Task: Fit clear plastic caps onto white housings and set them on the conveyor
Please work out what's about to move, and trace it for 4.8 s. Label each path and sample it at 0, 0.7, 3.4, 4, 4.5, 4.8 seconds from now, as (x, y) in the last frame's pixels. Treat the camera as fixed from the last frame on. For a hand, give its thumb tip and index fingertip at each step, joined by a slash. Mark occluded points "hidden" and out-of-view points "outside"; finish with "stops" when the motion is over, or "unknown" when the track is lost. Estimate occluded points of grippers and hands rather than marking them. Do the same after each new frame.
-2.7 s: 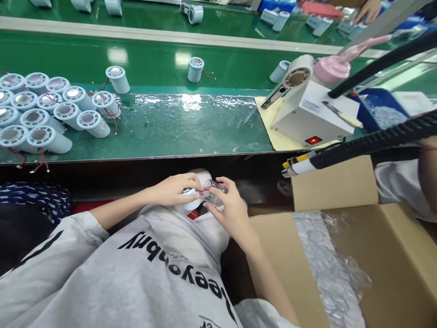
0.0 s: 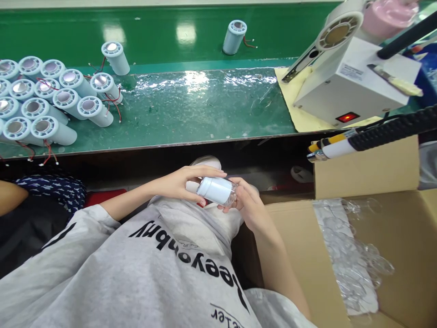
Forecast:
white cylindrical housing with wires: (216, 190) (215, 187) (219, 26) stops
white cylindrical housing with wires: hidden hidden (158, 83) (213, 172) (222, 177) (222, 178)
clear plastic cap: (230, 195) (229, 191) (218, 34) stops
clear plastic cap: hidden hidden (272, 190) (232, 178) (238, 179) (236, 183)
left hand: (208, 208)/(228, 178) (209, 203)/(225, 175) (151, 59)/(165, 87) (222, 175)/(225, 169) (218, 192)/(235, 166) (217, 193)/(234, 164)
right hand: (235, 184)/(224, 184) (229, 179)/(215, 196) (260, 196)/(261, 171) (222, 183)/(222, 182) (236, 178)/(236, 184) (225, 195)/(229, 178)

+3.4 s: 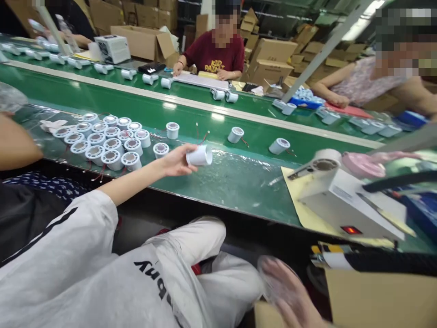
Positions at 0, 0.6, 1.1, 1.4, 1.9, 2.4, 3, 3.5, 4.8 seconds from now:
white cylindrical housing with wires: (199, 156) (224, 236) (229, 244) (229, 244) (231, 250) (231, 248) (294, 260) (295, 257) (244, 271)
clear plastic cap: (273, 281) (239, 249) (243, 252) (240, 255) (244, 260) (243, 260) (291, 277) (296, 273) (258, 286)
left hand: (200, 145)/(202, 159) (227, 241)/(231, 237) (220, 258)/(240, 237) (219, 259)/(240, 235) (218, 266)/(245, 244) (217, 264)/(243, 240) (294, 264)/(298, 249) (281, 254)/(287, 238) (219, 281)/(257, 268)
right hand: (261, 283)/(265, 254) (225, 250)/(225, 249) (239, 251)/(238, 257) (225, 264)/(232, 247) (232, 267)/(240, 248) (242, 258)/(238, 245) (304, 275)/(286, 264) (305, 269)/(286, 256) (245, 293)/(252, 269)

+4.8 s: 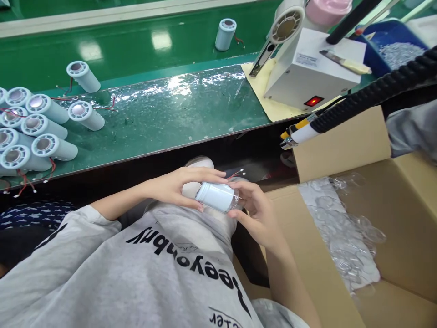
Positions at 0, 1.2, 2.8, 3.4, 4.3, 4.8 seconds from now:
white cylindrical housing with wires: (216, 196) (214, 197) (139, 35) (148, 44) stops
white cylindrical housing with wires: hidden hidden hidden (150, 157) (194, 175) (199, 178)
clear plastic cap: (234, 200) (228, 200) (141, 42) (149, 51) stops
clear plastic cap: hidden hidden hidden (229, 182) (211, 183) (215, 180)
left hand: (203, 213)/(231, 184) (205, 212)/(225, 183) (151, 59)/(138, 36) (145, 130)/(159, 149) (201, 193)/(205, 167) (197, 193)/(213, 170)
right hand: (227, 210)/(229, 187) (236, 185)/(209, 200) unknown

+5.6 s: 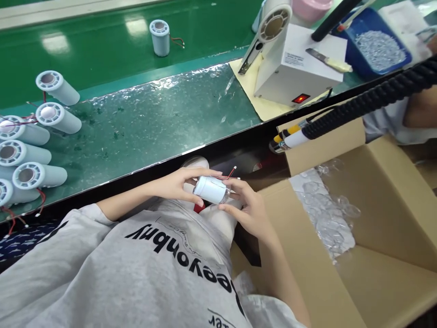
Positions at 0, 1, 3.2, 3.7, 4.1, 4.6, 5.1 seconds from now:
white cylindrical housing with wires: (210, 190) (215, 194) (186, 25) stops
white cylindrical housing with wires: (58, 87) (58, 87) (58, 87) (112, 111) (162, 133) (204, 178) (211, 181)
clear plastic cap: (227, 195) (230, 198) (188, 32) stops
clear plastic cap: hidden hidden hidden hidden (235, 178) (223, 183) (227, 183)
left hand: (203, 207)/(226, 176) (213, 225)/(234, 192) (116, 49)/(86, 37) unknown
right hand: (217, 205)/(221, 184) (242, 196)/(227, 200) unknown

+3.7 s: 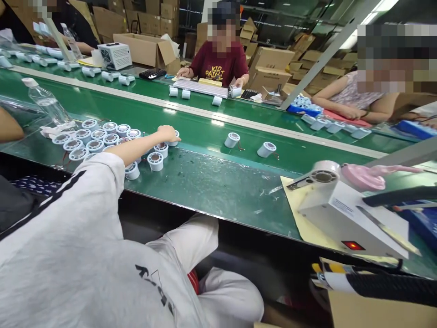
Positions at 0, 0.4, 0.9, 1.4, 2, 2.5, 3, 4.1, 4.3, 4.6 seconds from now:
white cylindrical housing with wires: (196, 160) (221, 191) (230, 247) (236, 254) (235, 262) (241, 259) (297, 275) (288, 303) (293, 307) (302, 308)
clear plastic cap: hidden (259, 270) (242, 266) (249, 268) (249, 277) (253, 279) (294, 294) hidden hidden hidden

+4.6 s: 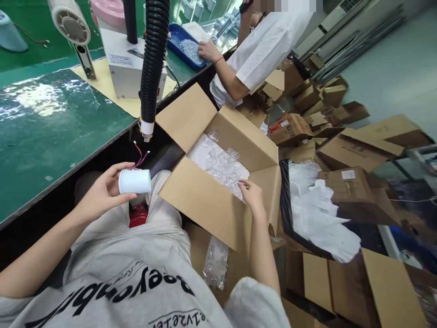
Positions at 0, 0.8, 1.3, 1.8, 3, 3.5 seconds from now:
white cylindrical housing with wires: (135, 181) (116, 206) (103, 204) (109, 203) (109, 209) (105, 207)
clear plastic cap: (240, 187) (154, 187) (120, 197) (129, 199) (125, 203) (122, 201)
left hand: (140, 193)/(134, 168) (125, 187)/(129, 195) (113, 217)/(115, 188) (107, 222)/(113, 184) (105, 235)/(111, 193) (104, 227)/(110, 188)
right hand: (241, 180)/(241, 184) (153, 196)/(148, 184) (114, 191)/(124, 200) (119, 215)/(117, 200) (111, 189)/(124, 200) (116, 220)/(112, 189)

